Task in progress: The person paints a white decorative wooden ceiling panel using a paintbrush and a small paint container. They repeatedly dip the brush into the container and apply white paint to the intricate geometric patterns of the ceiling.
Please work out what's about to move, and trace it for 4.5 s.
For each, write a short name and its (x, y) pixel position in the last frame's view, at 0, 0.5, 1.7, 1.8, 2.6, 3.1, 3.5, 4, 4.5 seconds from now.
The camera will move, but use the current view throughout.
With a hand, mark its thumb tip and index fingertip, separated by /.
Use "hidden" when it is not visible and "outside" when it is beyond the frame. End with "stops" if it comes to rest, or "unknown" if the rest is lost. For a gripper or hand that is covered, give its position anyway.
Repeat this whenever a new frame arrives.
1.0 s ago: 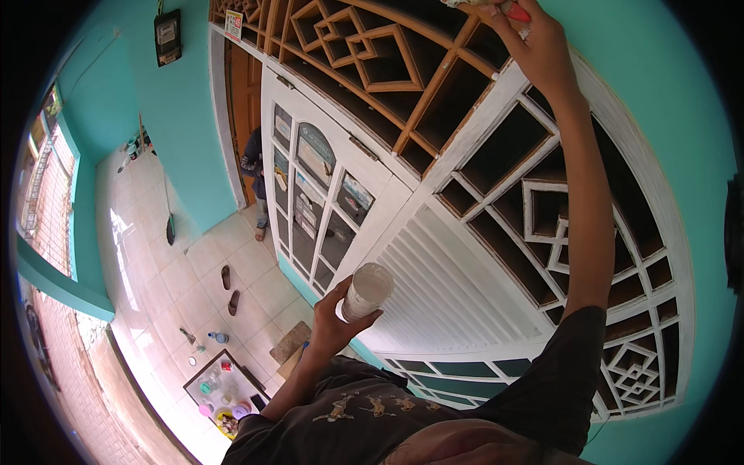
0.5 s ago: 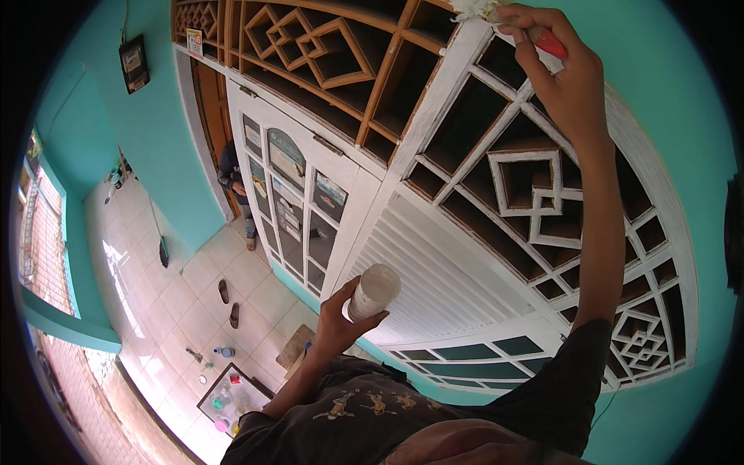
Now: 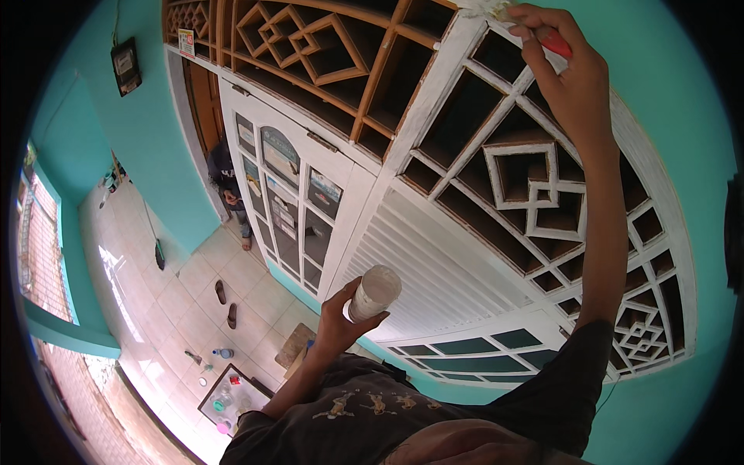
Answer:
red-handled paintbrush: (523, 23) hidden outside outside outside (531, 22) (540, 18) (425, 28) outside
plastic cup of white paint: (374, 294) (370, 290) (369, 290) (370, 290) (360, 285) (364, 288) (359, 292) stops
left hand: (385, 316)/(367, 278) (380, 313)/(360, 274) (381, 313)/(360, 275) (380, 313)/(359, 275) (373, 306)/(348, 270) (375, 313)/(353, 273) (371, 314)/(349, 276) (367, 316)/(342, 279) (368, 311)/(343, 274)
right hand: (533, 38)/(532, 26) outside (485, 1)/outside (491, 5)/outside outside (539, 32)/(535, 23) (540, 23)/(535, 12) (429, 46)/(423, 22) outside

